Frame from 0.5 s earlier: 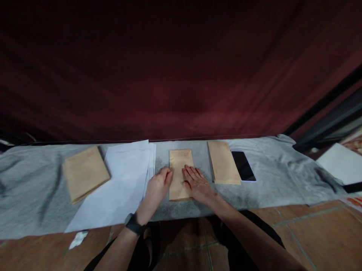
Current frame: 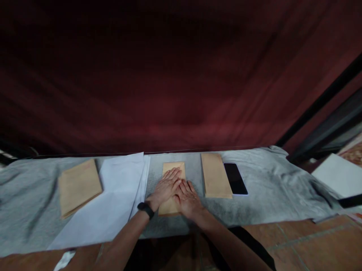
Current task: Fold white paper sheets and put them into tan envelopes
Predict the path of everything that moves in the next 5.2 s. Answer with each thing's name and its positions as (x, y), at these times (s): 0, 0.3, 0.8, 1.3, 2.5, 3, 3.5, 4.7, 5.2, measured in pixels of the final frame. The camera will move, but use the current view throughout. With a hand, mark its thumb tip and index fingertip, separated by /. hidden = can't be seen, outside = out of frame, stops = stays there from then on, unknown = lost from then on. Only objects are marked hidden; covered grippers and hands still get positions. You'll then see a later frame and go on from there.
left hand: (179, 182)/(182, 173) (182, 172)/(185, 166) (180, 186)/(182, 176) (179, 219)/(183, 201) (180, 191)/(179, 178) (177, 205)/(176, 187) (177, 209)/(177, 190) (177, 194)/(181, 185) (183, 178)/(185, 168)
right hand: (174, 198)/(173, 186) (173, 197)/(174, 184) (188, 187)/(182, 190) (182, 187)/(178, 185) (180, 179)/(179, 170) (179, 193)/(178, 182) (180, 206)/(176, 191) (184, 207)/(176, 202) (184, 209)/(177, 203)

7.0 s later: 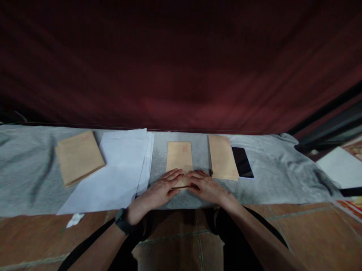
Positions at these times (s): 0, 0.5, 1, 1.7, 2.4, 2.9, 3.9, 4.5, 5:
left hand: (177, 191)/(186, 176) (179, 193)/(188, 186) (174, 189)/(183, 188) (175, 192)/(183, 191) (176, 194)/(183, 191) (172, 191)/(174, 168) (173, 189)/(178, 173) stops
right hand: (189, 188)/(187, 189) (189, 177)/(183, 167) (180, 159)/(177, 150) (172, 167)/(168, 157) (173, 178)/(166, 167) (171, 183)/(165, 172) (173, 195)/(167, 181) (173, 192)/(168, 183) (171, 196)/(166, 184)

